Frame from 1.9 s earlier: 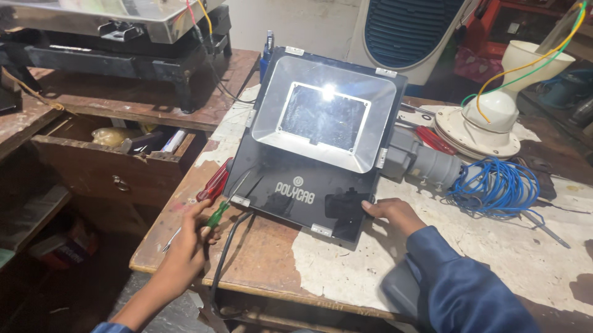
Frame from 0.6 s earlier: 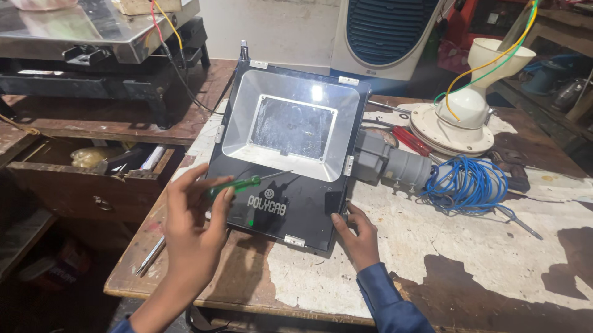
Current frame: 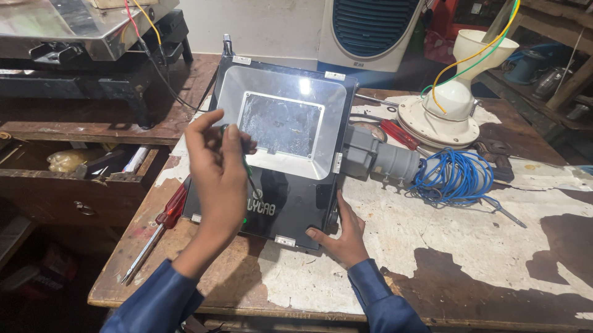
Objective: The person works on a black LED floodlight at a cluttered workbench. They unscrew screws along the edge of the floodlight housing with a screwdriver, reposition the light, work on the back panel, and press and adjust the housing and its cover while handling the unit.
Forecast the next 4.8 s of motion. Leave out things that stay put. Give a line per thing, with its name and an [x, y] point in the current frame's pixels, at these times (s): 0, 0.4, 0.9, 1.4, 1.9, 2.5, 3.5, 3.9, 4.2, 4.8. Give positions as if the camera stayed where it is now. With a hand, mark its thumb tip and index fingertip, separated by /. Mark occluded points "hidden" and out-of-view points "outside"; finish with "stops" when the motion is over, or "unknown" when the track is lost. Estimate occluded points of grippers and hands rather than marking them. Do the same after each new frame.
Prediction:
black LED floodlight: [274, 155] [272, 156] [274, 154] [276, 158] [283, 162] [293, 181] [287, 169] [287, 169] [283, 168] [282, 167]
green-handled screwdriver: [244, 162] [263, 159] [225, 169] [199, 175] [212, 201] [246, 246] [174, 230] [181, 178] [182, 177] [181, 168]
small silver metal clip: [203, 134] [203, 134] [203, 134] [203, 134] [206, 165] [228, 202] [243, 212] [250, 217] stops
left hand: [232, 130]/[224, 114] [242, 99]/[238, 89] [196, 152]/[179, 139] [214, 175]/[186, 160] [234, 199]/[195, 182] [252, 238]/[228, 219] [183, 200]/[188, 196] [126, 131]/[153, 136] [133, 128]/[154, 140] [151, 134]/[161, 133]
right hand: [307, 234]/[338, 191] [310, 230]/[340, 199] [316, 228]/[337, 198] [320, 228]/[337, 203] [349, 216]/[363, 210] [347, 216]/[340, 200] [259, 213]/[274, 172] [267, 230]/[269, 179] [272, 230]/[252, 190] [270, 229]/[248, 195]

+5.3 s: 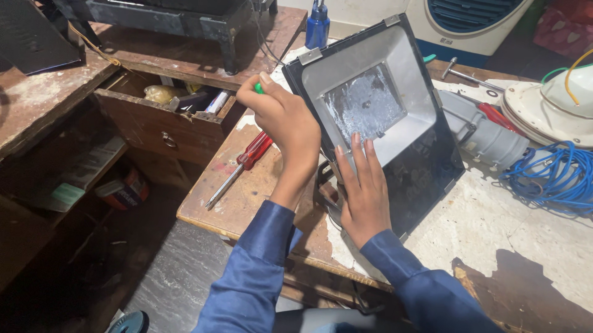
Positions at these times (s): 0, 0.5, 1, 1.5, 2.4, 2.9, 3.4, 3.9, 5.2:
green-handled screwdriver: [279, 111] [271, 137] [285, 105] [291, 103] [279, 116] [303, 112] [280, 119] [267, 133] [285, 113]
left hand: [264, 77]/[264, 81] [241, 104]/[250, 107] [283, 73]/[264, 69] [285, 76]/[256, 69] [260, 80]/[257, 89] [262, 73]/[295, 74] [261, 85]/[259, 91] [250, 101]/[253, 107] [282, 89]/[268, 88]
right hand: [353, 192]/[338, 148] [351, 192]/[338, 149] [348, 192]/[340, 147] [349, 193]/[343, 149] [342, 191]/[341, 157] [343, 191]/[340, 156] [342, 191]/[337, 157] [339, 188]/[335, 155] [335, 182]/[338, 146]

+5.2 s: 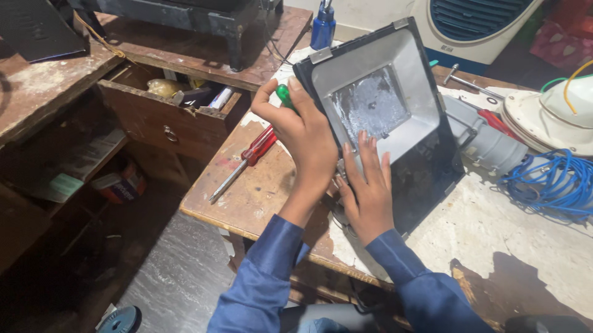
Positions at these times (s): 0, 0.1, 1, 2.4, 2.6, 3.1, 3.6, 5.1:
black LED floodlight: [381, 132] [380, 133] [377, 133] [367, 144] [367, 146] [355, 145] [367, 146] [364, 164]
green-handled screwdriver: [296, 110] [294, 117] [304, 172] [291, 137] [293, 141] [309, 168] [356, 84] [388, 137]
left hand: [295, 86]/[281, 84] [290, 92]/[279, 90] [331, 169]/[311, 148] [308, 141]/[290, 130] [302, 133]/[282, 125] [322, 154]/[304, 133] [345, 110]/[366, 61] [405, 159]/[437, 150]
right hand: [340, 180]/[345, 145] [339, 183]/[343, 148] [338, 185]/[343, 150] [389, 186]/[394, 170] [441, 205]/[454, 193] [446, 194]/[456, 183] [431, 197]/[464, 190] [450, 225]/[445, 225]

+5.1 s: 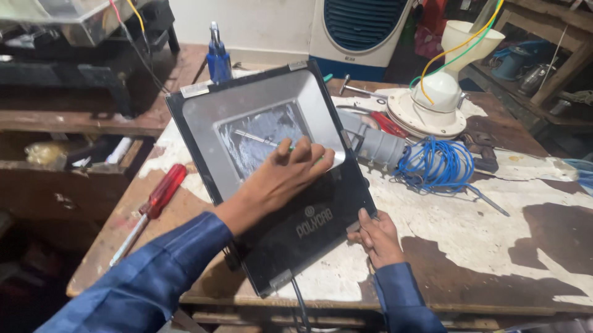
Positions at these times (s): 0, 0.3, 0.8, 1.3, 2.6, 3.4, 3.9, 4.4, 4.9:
black LED floodlight: [278, 176] [275, 177] [280, 181] [284, 193] [285, 216] [279, 224] stops
green-handled screwdriver: [281, 146] [272, 128] [245, 152] [236, 162] [224, 185] [222, 188] [218, 215] [214, 253] [206, 313]
left hand: [302, 163]/[324, 149] [296, 151]/[319, 134] [277, 160]/[291, 130] [272, 165]/[286, 134] [269, 180]/[274, 150] [260, 186]/[268, 157] [270, 168]/[278, 121] [273, 171]/[268, 133] [233, 285]/[218, 262]
right hand: [363, 211]/[361, 212] [363, 212]/[360, 214] [363, 217]/[360, 220] [369, 237]/[368, 235] [368, 281]/[366, 273] [356, 292]/[356, 286] unknown

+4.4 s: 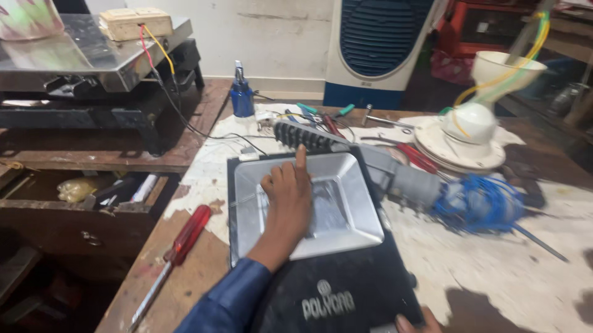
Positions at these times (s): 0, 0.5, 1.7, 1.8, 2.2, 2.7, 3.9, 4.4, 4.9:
green-handled screwdriver: [260, 254] [261, 304] outside outside outside [238, 324] outside outside outside
left hand: [306, 182]/[303, 147] [281, 282]/[273, 255] [259, 332]/[235, 327] [256, 327]/[227, 318] outside [233, 331]/[215, 331] outside outside outside
right hand: [401, 315]/[402, 307] [383, 320]/[396, 305] [379, 298]/[393, 266] [374, 302]/[374, 266] outside/[316, 278] outside/[319, 290] [304, 312]/[306, 256] [312, 290]/[310, 250] [312, 293]/[309, 251]

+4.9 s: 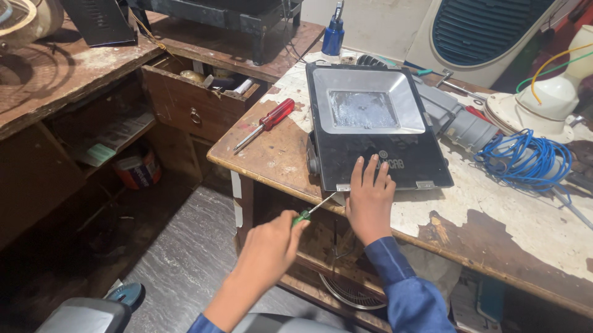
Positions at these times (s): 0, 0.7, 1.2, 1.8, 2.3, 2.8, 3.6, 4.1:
green-handled screwdriver: [305, 215] [293, 193] [295, 206] [296, 203] [298, 201] [291, 206] [289, 215] [290, 221]
left hand: [302, 224]/[294, 221] [292, 201]/[286, 171] [296, 215]/[277, 203] [294, 209]/[281, 187] [299, 208]/[291, 182] [293, 214]/[281, 187] [260, 227]/[279, 202] [291, 224]/[276, 216]
right hand: [352, 196]/[361, 160] [344, 202]/[355, 156] [348, 204]/[353, 160] [340, 200]/[346, 160] [338, 200]/[342, 161] [330, 201]/[337, 162] [336, 204]/[339, 152] [335, 211]/[339, 153]

